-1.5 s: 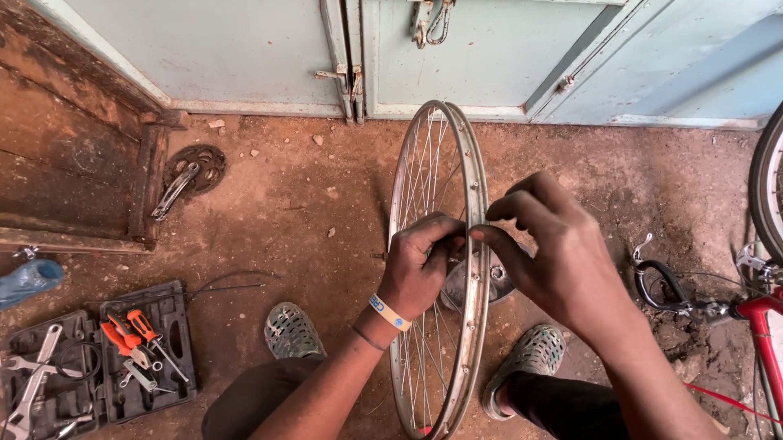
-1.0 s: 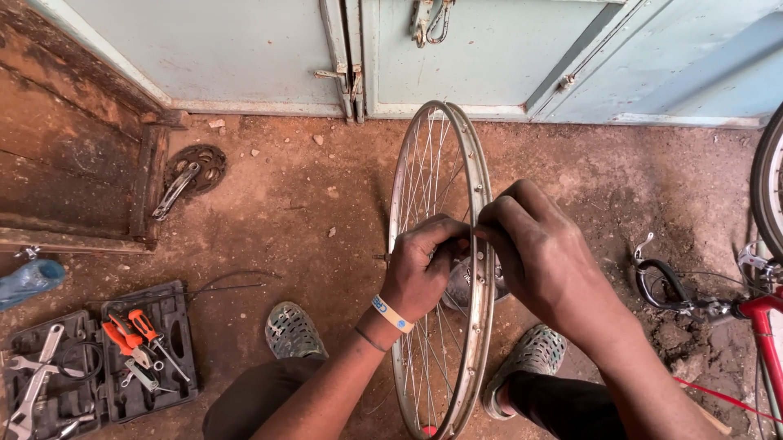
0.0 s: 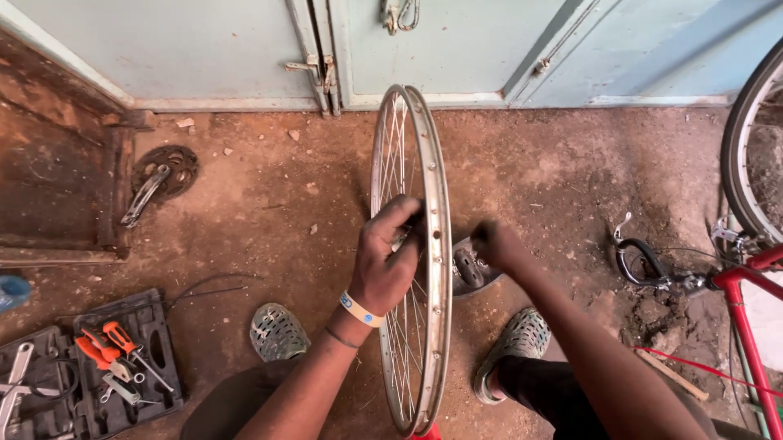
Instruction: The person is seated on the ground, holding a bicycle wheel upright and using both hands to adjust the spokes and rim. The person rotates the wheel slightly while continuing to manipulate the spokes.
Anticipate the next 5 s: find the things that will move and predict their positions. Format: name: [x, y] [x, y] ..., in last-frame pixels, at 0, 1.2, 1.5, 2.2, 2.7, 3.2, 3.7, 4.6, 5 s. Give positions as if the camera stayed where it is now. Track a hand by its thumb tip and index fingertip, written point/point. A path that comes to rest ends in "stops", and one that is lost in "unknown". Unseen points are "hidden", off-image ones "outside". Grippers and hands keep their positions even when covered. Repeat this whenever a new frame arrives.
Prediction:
silver spoked bicycle wheel without tire: [411, 259] [406, 250] [407, 249] [415, 240] [421, 259] stops
left hand: [425, 222]/[445, 219] [423, 220]/[415, 190] [407, 221]/[403, 207] [432, 238]/[450, 238] [433, 235]/[455, 239] [435, 237]/[455, 236] [438, 238]/[457, 235] [434, 236]/[449, 227] [443, 235]/[451, 227]
right hand: [471, 249]/[471, 242] [444, 235]/[443, 228] [448, 224]/[443, 220] [465, 191]/[453, 183] [453, 212]/[456, 206] [458, 242]/[461, 237] [462, 244]/[466, 222] [456, 240]/[446, 222] [458, 241]/[449, 222]

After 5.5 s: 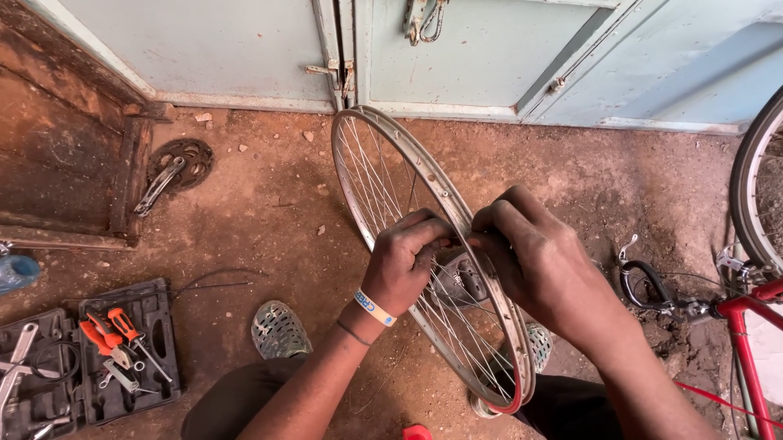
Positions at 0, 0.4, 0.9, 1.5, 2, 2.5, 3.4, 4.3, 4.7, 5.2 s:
left hand: [432, 242]/[458, 232] [433, 243]/[461, 235] [434, 246]/[462, 236] [435, 246]/[465, 235] [450, 245]/[467, 240] [459, 247]/[472, 247] [453, 246]/[467, 244] [443, 245]/[468, 239] stops
right hand: [473, 239]/[476, 236] [471, 243]/[476, 233] [474, 248]/[467, 235] [471, 253]/[472, 239] [477, 253]/[479, 239] [475, 259]/[475, 249] [484, 256]/[482, 241] [475, 253]/[481, 245] [480, 253]/[477, 243] [482, 250]/[484, 235]

